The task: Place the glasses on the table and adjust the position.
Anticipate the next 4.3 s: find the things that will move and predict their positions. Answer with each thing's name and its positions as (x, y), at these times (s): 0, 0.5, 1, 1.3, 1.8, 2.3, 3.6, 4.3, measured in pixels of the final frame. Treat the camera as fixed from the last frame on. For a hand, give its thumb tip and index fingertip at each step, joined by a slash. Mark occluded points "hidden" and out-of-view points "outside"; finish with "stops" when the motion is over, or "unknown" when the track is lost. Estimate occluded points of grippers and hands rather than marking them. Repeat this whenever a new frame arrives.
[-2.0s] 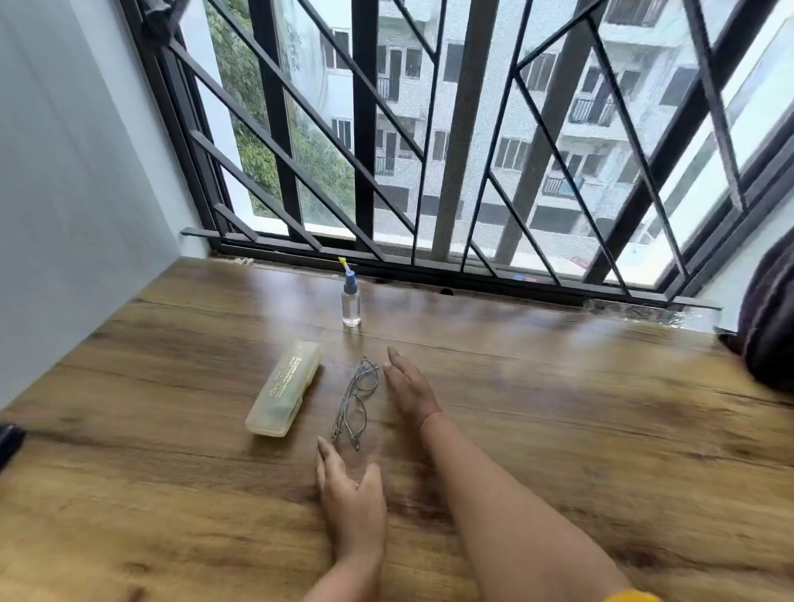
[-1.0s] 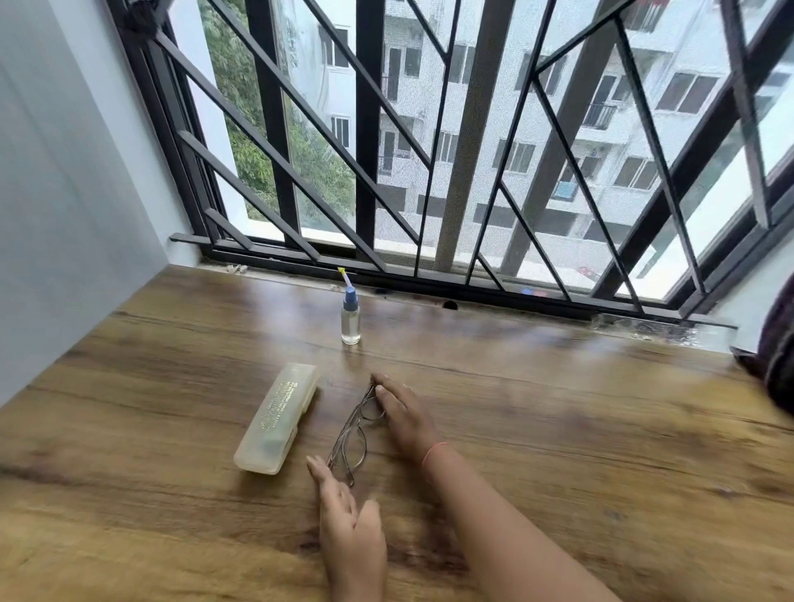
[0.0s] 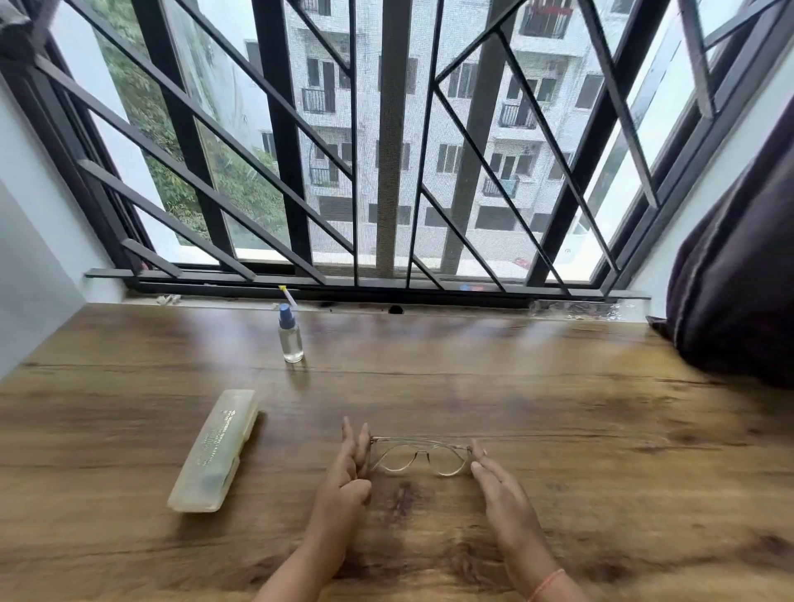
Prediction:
thin wire-frame glasses: (421, 456) (418, 452) (415, 448) (413, 446) (413, 445) (412, 446) (413, 445) (416, 436)
left hand: (358, 500)/(350, 420) (358, 500)/(346, 421) (356, 493)/(342, 412) (355, 496)/(343, 412) (357, 493)/(342, 412) (356, 491)/(342, 409) (355, 490)/(337, 409) (358, 468)/(333, 392)
right hand: (468, 466)/(463, 440) (465, 463)/(464, 432) (464, 460)/(465, 425) (462, 460)/(468, 425) (463, 465)/(467, 424) (462, 465)/(468, 423) (462, 466)/(482, 423) (467, 447)/(465, 421)

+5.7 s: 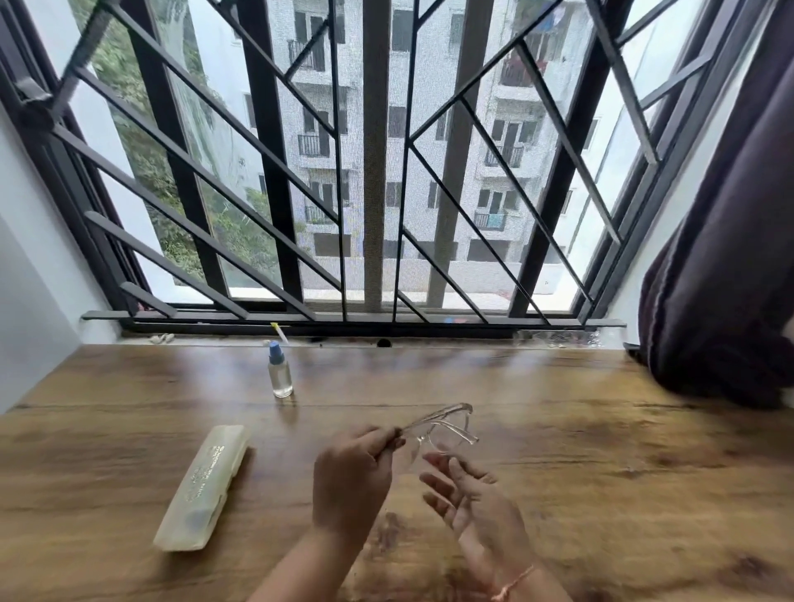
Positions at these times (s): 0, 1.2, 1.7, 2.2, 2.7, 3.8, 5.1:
thin wire-frame glasses: (437, 426) (403, 428) (408, 422) (407, 420) (408, 418) (414, 389) (418, 466)
left hand: (395, 438)/(401, 434) (357, 408)/(359, 389) (359, 404)/(359, 389) (356, 400)/(356, 384) (355, 398)/(352, 376) (448, 402)/(453, 386) (360, 434)/(365, 428)
right hand: (447, 458)/(440, 444) (448, 434)/(442, 417) (448, 419)/(437, 407) (452, 414)/(461, 406) (464, 418)/(471, 402) (444, 420)/(448, 405) (471, 461)/(464, 436)

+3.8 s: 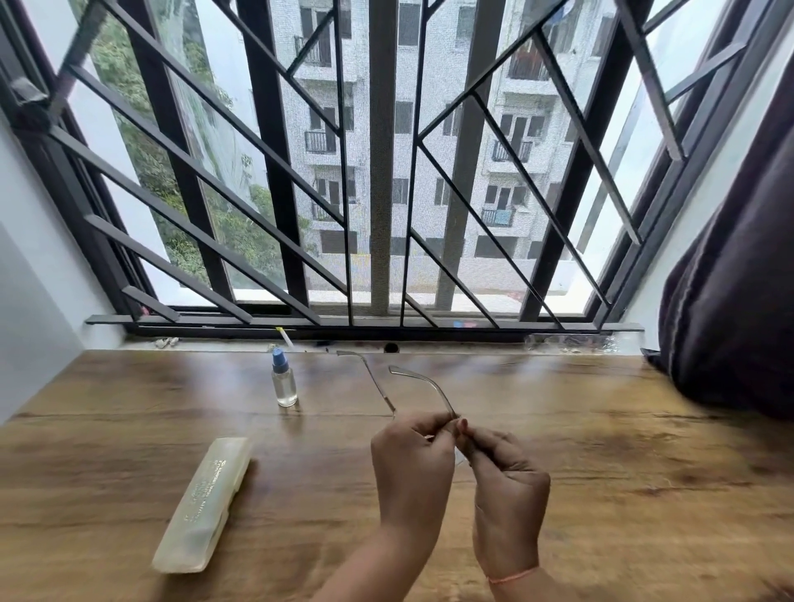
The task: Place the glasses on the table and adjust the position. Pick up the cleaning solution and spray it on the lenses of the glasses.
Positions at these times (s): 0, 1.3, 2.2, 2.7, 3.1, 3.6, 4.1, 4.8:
thin wire-frame glasses: (424, 407) (428, 485) (417, 473) stops
clear spray bottle with blue top: (284, 380) (284, 380) (284, 380) (284, 380) (284, 380) (284, 374) (503, 455) (524, 483)
left hand: (460, 421)/(466, 405) (366, 449)/(372, 443) (360, 457)/(369, 437) (364, 457)/(371, 439) (298, 383)/(274, 385) (296, 370)/(280, 367) (521, 475)/(502, 476) (536, 503)/(534, 476)
right hand: (455, 438)/(461, 424) (484, 478)/(476, 453) (468, 467)/(458, 445) (468, 467)/(456, 443) (504, 459)/(505, 432) (514, 457)/(517, 424) (509, 485)/(529, 439) (534, 512)/(537, 468)

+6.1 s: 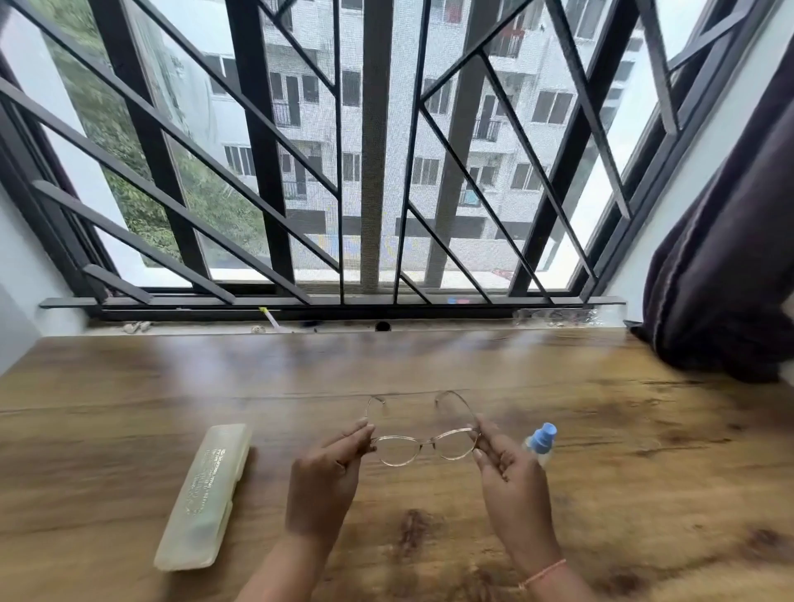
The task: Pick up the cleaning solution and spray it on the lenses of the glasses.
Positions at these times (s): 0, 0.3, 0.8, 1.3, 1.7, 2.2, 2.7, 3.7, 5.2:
thin wire-frame glasses: (427, 443) (427, 407) (427, 397) (426, 397) (426, 398) (426, 398) (427, 400) stops
clear spray bottle with blue top: (537, 447) (537, 447) (537, 447) (532, 460) (523, 473) (509, 487) (493, 503) (441, 447) (514, 452)
left hand: (365, 449)/(372, 426) (363, 406)/(371, 393) stops
right hand: (474, 455)/(472, 413) (476, 431)/(481, 384) (557, 420)/(608, 384) (514, 445)/(510, 410) (499, 451)/(485, 399) unknown

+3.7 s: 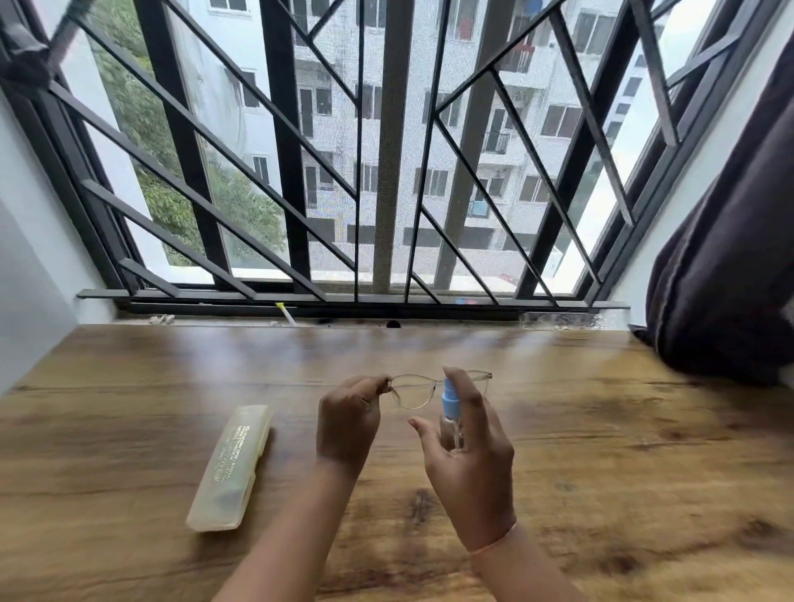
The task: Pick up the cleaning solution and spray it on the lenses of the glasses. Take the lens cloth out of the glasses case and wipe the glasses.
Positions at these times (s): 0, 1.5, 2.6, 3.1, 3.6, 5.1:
thin wire-frame glasses: (437, 386) (438, 389) (437, 397) (437, 407) (443, 449) (441, 448)
clear spray bottle with blue top: (452, 418) (517, 426) (576, 440) stops
left hand: (382, 384)/(388, 379) (380, 384)/(385, 378) (376, 392)/(383, 383) (370, 402)/(382, 388) (385, 445)/(389, 429) (276, 487)/(180, 472)
right hand: (408, 428)/(442, 374) (471, 422)/(512, 388) (552, 446)/(572, 415) (482, 405)/(471, 400) (497, 436)/(477, 432) (328, 439)/(315, 397)

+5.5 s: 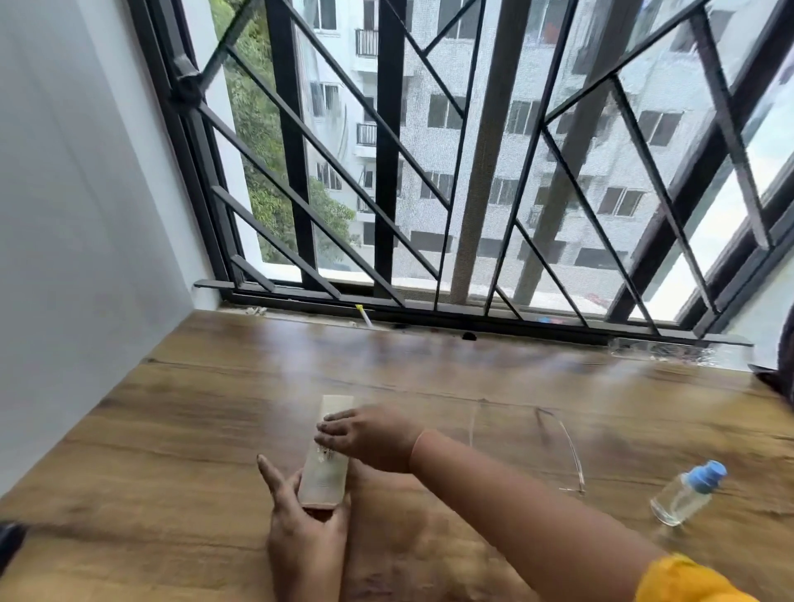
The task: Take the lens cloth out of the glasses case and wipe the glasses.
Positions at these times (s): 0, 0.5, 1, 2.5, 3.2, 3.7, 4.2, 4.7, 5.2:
thin wire-frame glasses: (533, 469) (533, 469) (533, 469) (533, 469) (573, 421) (578, 400) (608, 406) (623, 417) (629, 426)
light blue lens cloth: hidden (341, 454) (344, 444) (644, 529) (559, 431) (560, 430) (584, 425) (578, 439) (580, 439)
left hand: (354, 497)/(261, 455) (362, 495)/(245, 460) (361, 487)/(255, 455) (470, 473)/(483, 453) (519, 438)/(504, 455) (543, 432)/(526, 444) (547, 424)/(542, 438) (546, 423)/(542, 433) (547, 423)/(542, 426)
right hand: (354, 438)/(331, 439) (313, 410)/(282, 420) (338, 490)/(344, 486) (696, 515)/(644, 502) (549, 459)/(527, 427) (550, 430)/(577, 412) (583, 403)/(580, 405) (565, 407)/(570, 395) (555, 443)/(566, 394)

